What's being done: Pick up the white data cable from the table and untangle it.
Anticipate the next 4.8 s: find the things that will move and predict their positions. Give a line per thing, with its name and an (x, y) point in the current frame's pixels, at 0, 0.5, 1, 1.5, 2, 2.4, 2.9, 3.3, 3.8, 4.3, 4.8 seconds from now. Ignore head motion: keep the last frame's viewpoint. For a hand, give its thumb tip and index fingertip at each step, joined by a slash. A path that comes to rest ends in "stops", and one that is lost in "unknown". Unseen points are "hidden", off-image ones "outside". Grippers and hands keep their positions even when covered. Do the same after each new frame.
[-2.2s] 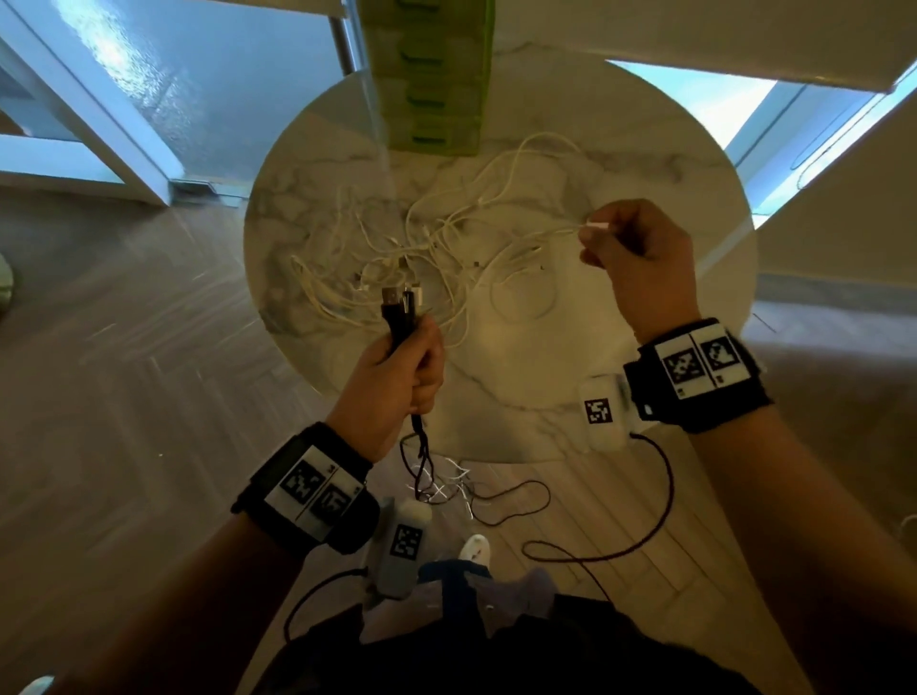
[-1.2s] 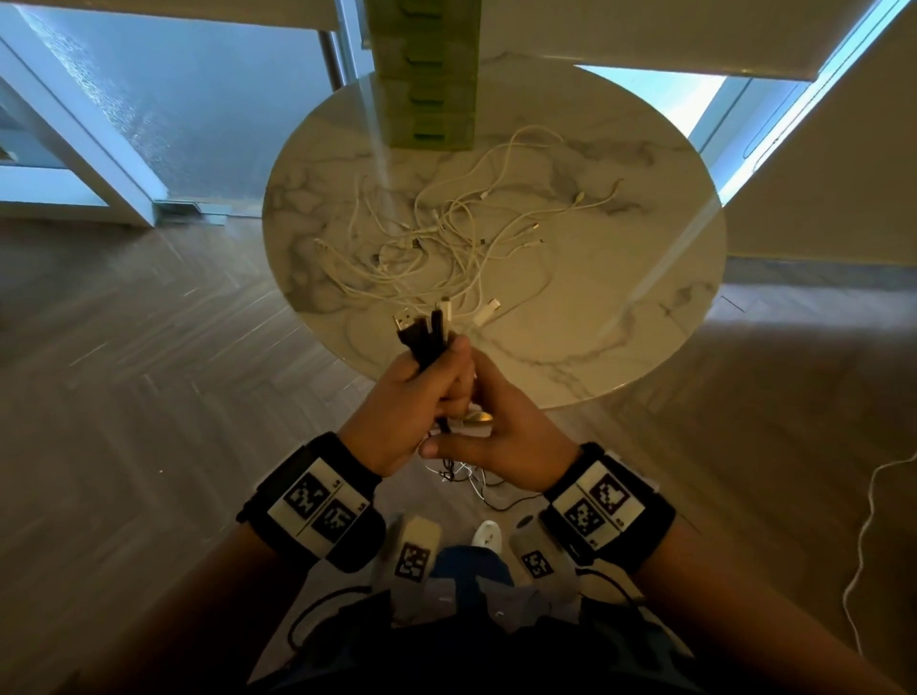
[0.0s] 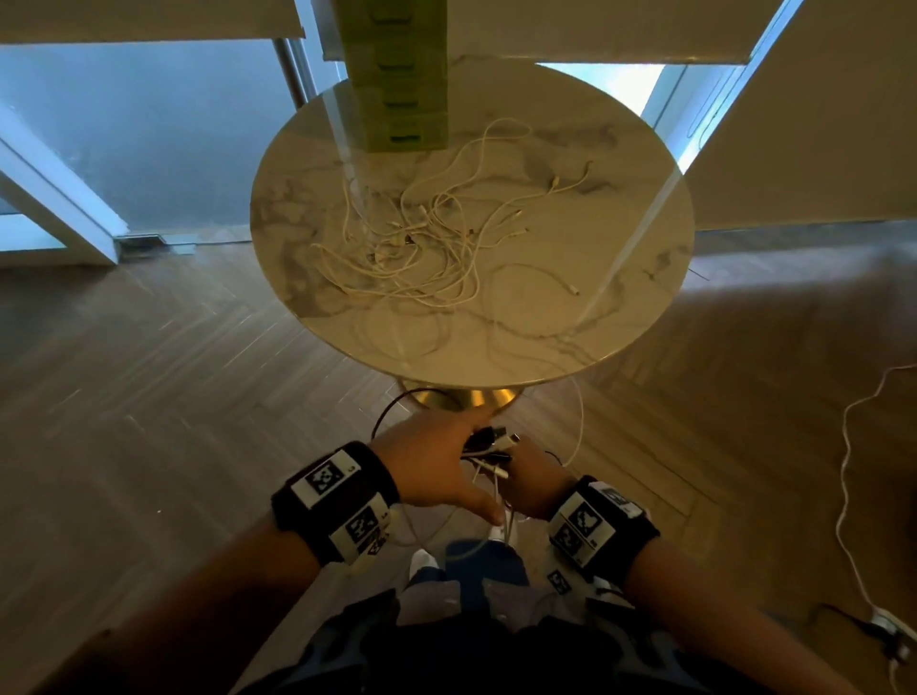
bundle of black and white cables: (487, 451) (420, 381) (368, 300) (438, 395) (375, 340) (390, 362) (416, 383) (437, 372) (457, 369) (454, 334) (391, 272)
white data cable: (579, 423) (383, 359) (320, 336) (357, 350) (402, 367) hidden hidden hidden hidden hidden hidden
left hand: (510, 514)/(510, 420) (443, 356)/(444, 378) (371, 248)/(397, 259) (474, 351)/(459, 379) (404, 166)/(402, 244) (447, 288)/(427, 310) (467, 349)/(468, 346) (476, 289)/(456, 325) (468, 293)/(473, 326) (455, 294)/(457, 329) (394, 231)/(394, 265)
right hand: (479, 463)/(466, 462) (484, 434)/(483, 438) (496, 485)/(495, 490) (514, 397)/(515, 346) (414, 441)/(422, 464) (478, 300)/(462, 263) (425, 279)/(399, 301) (424, 422)/(405, 379) (468, 425)/(467, 442) (516, 368)/(510, 375) (418, 232)/(411, 232)

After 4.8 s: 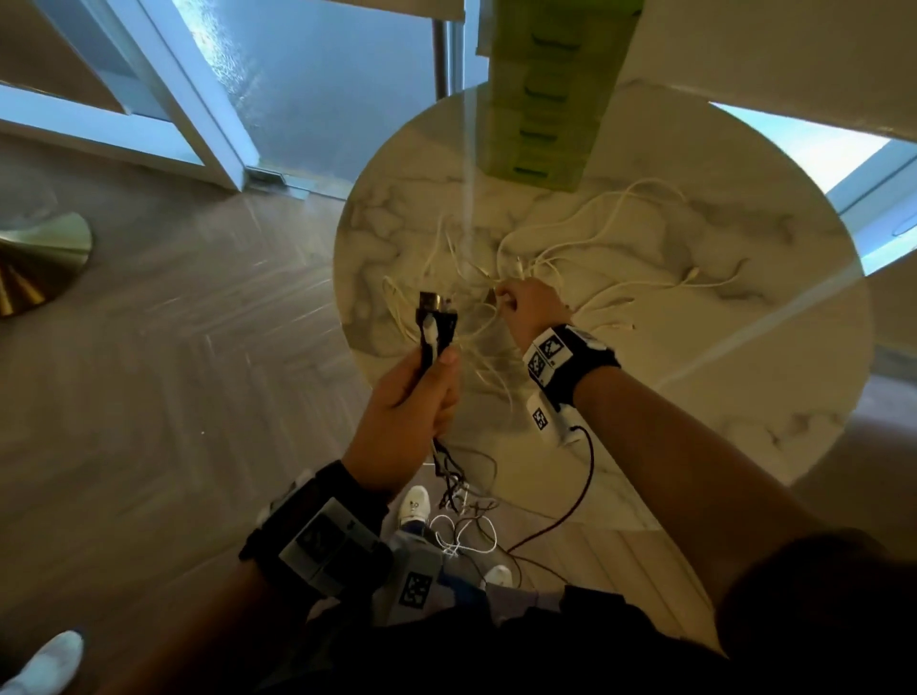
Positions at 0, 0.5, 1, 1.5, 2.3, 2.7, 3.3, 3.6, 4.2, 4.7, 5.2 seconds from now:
bundle of black and white cables: (434, 401) (414, 331) (540, 386) (562, 473) (411, 471) (447, 437) (510, 485) (529, 455) (548, 463) (544, 397) (520, 474)
white data cable: (494, 298) (542, 268) (587, 381) (583, 443) (463, 416) (506, 412) (569, 444) (573, 441) (581, 448) (570, 477) (565, 519)
left hand: (455, 350)/(440, 393) (433, 304)/(425, 328) (573, 340)/(588, 355) (584, 439)/(588, 485) (423, 404)/(432, 450) (464, 356)/(497, 382) (545, 468)/(551, 488) (558, 387)/(587, 419) (585, 410)/(607, 420) (571, 321)/(593, 336) (572, 423)/(567, 442)
right hand: (503, 299)/(497, 293) (583, 251)/(574, 235) (614, 357)/(610, 340) (592, 517)/(573, 417) (452, 425)/(458, 408) (531, 450)/(517, 446) (570, 409)/(557, 410) (580, 473)/(564, 472) (573, 468)/(571, 448) (567, 638)/(553, 630) (579, 623)/(565, 591)

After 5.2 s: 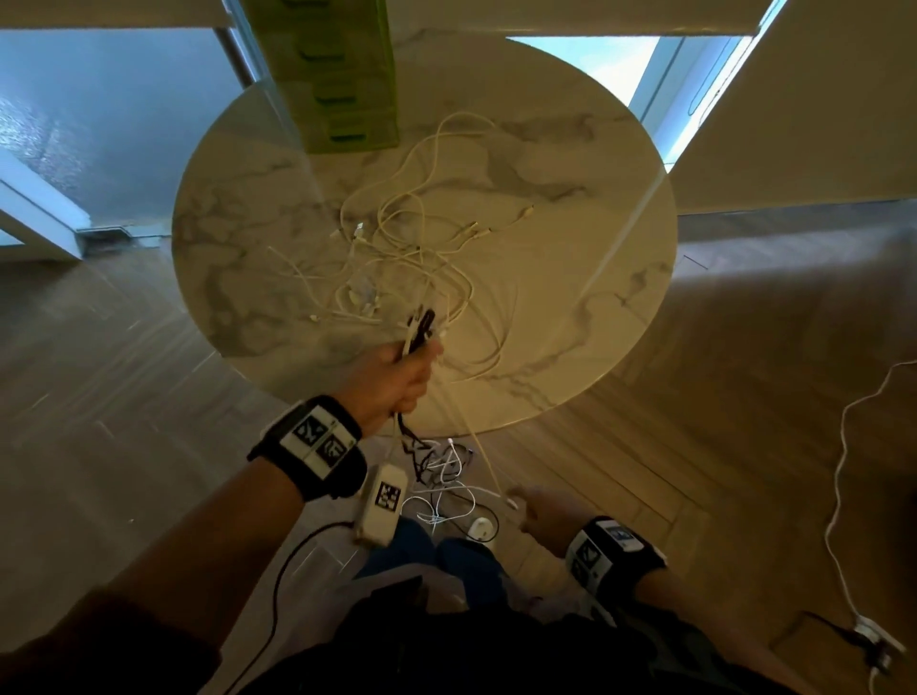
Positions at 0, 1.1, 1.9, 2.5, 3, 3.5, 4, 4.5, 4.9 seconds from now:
bundle of black and white cables: (405, 401) (371, 498) (340, 615) (337, 497) (343, 447) (349, 434) (381, 418) (390, 479) (366, 484)
white data cable: hidden hidden hidden (390, 331) (393, 310) (445, 244) (430, 327) (430, 367) (435, 358)
left hand: (436, 340)/(437, 357) (397, 450)/(367, 486) (374, 512)/(378, 533) (351, 406)/(332, 461) (344, 366)/(331, 418) (356, 360)/(337, 404) (427, 377)/(410, 364) (418, 420)/(407, 405) (381, 402)/(382, 454)
right hand: (518, 515)/(502, 496) (468, 343)/(462, 326) (325, 538)/(324, 508) (407, 329)/(398, 326) (391, 325)/(390, 303) (442, 160)/(448, 159) (443, 301)/(439, 284) (407, 463)/(394, 420) (419, 382)/(395, 434)

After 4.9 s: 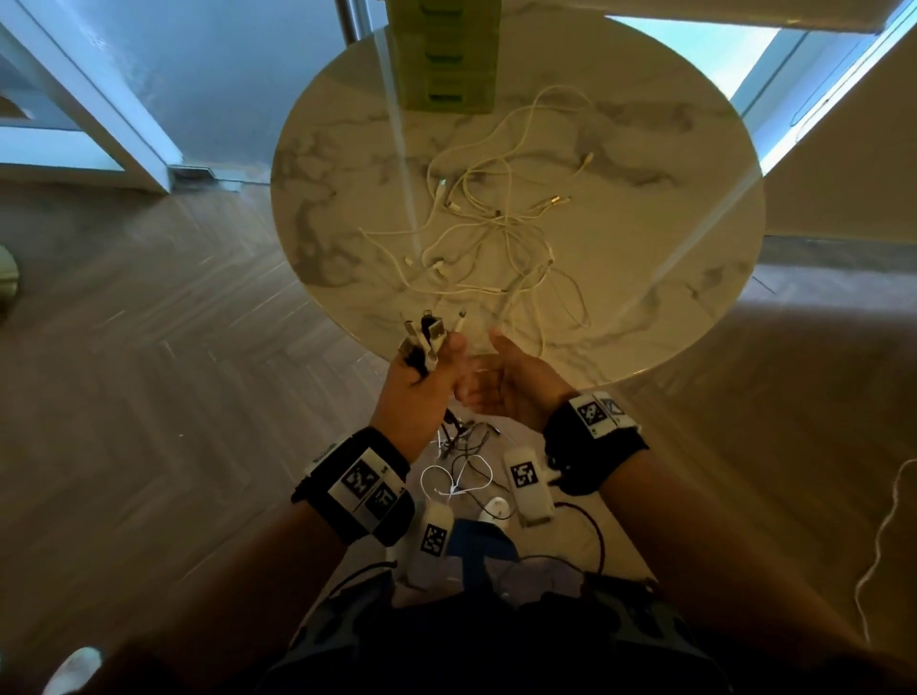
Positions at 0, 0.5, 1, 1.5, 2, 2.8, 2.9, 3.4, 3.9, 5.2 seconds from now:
bundle of black and white cables: (440, 398) (434, 412) (480, 355) (502, 294) (501, 337) (512, 328) (497, 333) (461, 354) (442, 415) (403, 418)
white data cable: (523, 294) (505, 295) (537, 289) (550, 360) (537, 314) (533, 319) (525, 328) (529, 403) (498, 365) (473, 371)
left hand: (465, 327)/(459, 374) (463, 388)/(450, 411) (519, 308)/(531, 329) (521, 220)/(534, 218) (532, 275)/(547, 280) (553, 280)/(565, 279) (543, 285)/(553, 277) (501, 290)/(497, 316) (469, 386)/(450, 410) (415, 361)/(435, 374)
right hand: (488, 329)/(458, 373) (534, 242)/(532, 243) (551, 280)/(531, 281) (571, 459)/(557, 469) (541, 329)/(523, 332) (532, 339)/(531, 329) (533, 347)/(520, 353) (531, 477)/(538, 482) (484, 375)/(481, 348) (496, 375)/(488, 376)

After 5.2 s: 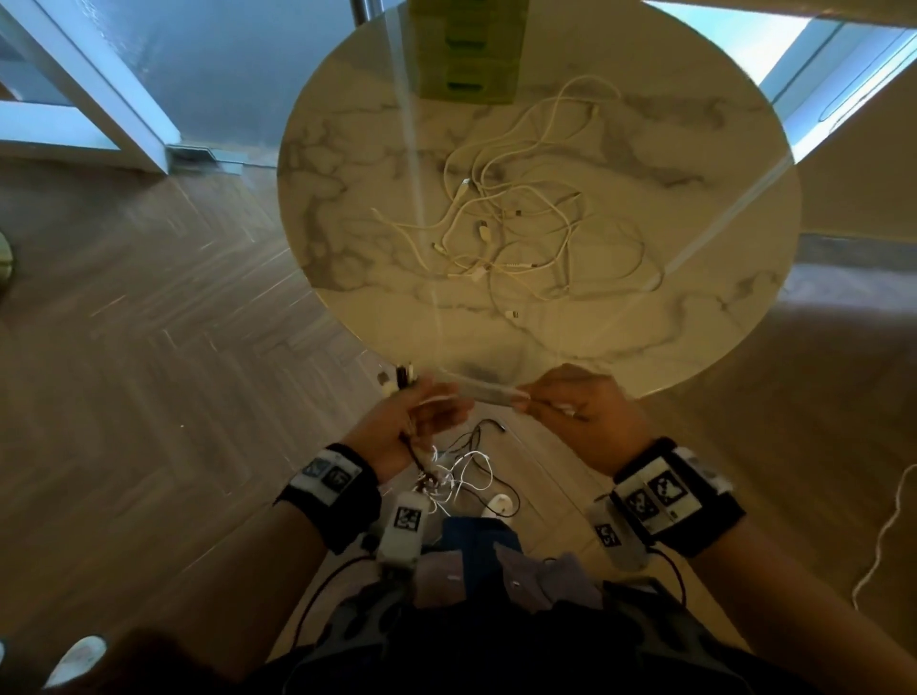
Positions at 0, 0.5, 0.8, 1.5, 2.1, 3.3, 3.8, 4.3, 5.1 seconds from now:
bundle of black and white cables: (420, 437) (452, 425) (483, 441) (526, 413) (526, 372) (528, 391) (505, 433) (527, 445) (439, 373)
white data cable: (494, 391) (506, 452) (571, 390) (590, 459) (561, 364) (545, 395) hidden hidden hidden
left hand: (432, 376)/(454, 392) (475, 372)/(449, 393) (518, 381)/(515, 418) (565, 396)/(559, 414) (556, 308)/(577, 331) (569, 354)/(580, 371) (542, 397)/(530, 424) (540, 443)/(531, 400) (479, 322)/(456, 352)
right hand: (522, 400)/(511, 398) (533, 466)/(528, 453) (570, 342)/(578, 365) (550, 361)/(548, 379) (567, 393)/(560, 393) (607, 379)/(586, 375) (580, 432)/(578, 408) (512, 410)/(500, 390) (435, 401)/(425, 391)

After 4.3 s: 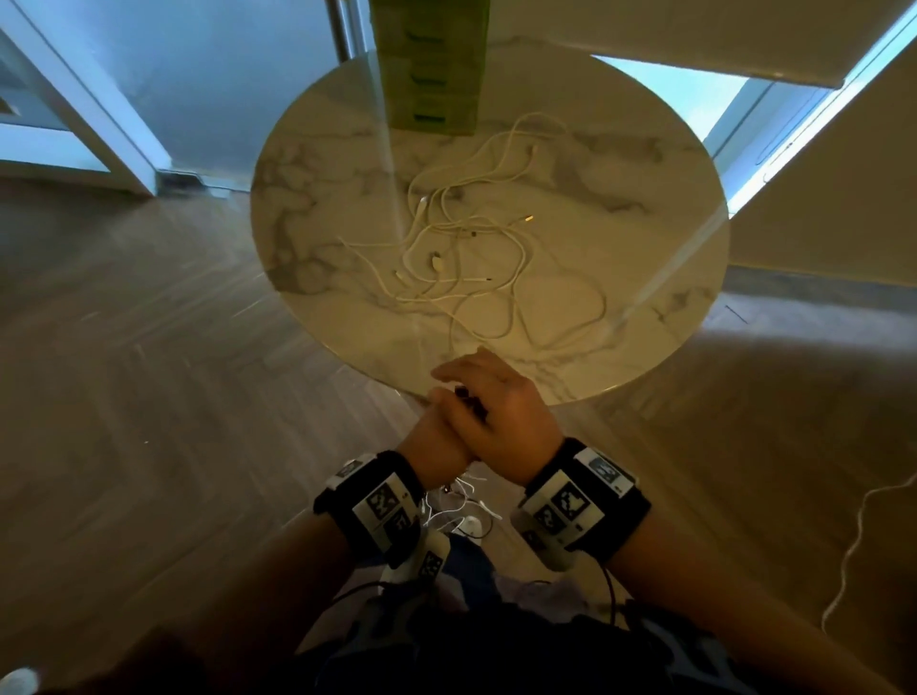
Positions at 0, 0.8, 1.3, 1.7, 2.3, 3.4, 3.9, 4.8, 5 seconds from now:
bundle of black and white cables: (461, 430) (378, 357) (304, 308) (339, 304) (380, 315) (435, 380) (439, 386) (443, 383) (429, 381)
white data cable: (521, 255) (521, 255) (517, 251) (512, 265) (508, 335) (492, 361) (490, 365) (509, 307) (510, 297)
left hand: (478, 432)/(473, 394) (411, 306)/(386, 330) (346, 260)/(312, 275) (383, 262)/(381, 274) (409, 262)/(414, 271) (438, 316)/(458, 331) (441, 322)/(449, 318) (501, 353)/(484, 335) (479, 363)/(467, 357)
right hand: (439, 387)/(434, 374) (377, 388)/(369, 380) (402, 291)/(401, 257) (421, 272)/(419, 270) (456, 362)/(448, 355) (521, 428)/(508, 424) (502, 440)/(492, 437) (424, 402)/(419, 377) (413, 403)/(405, 387)

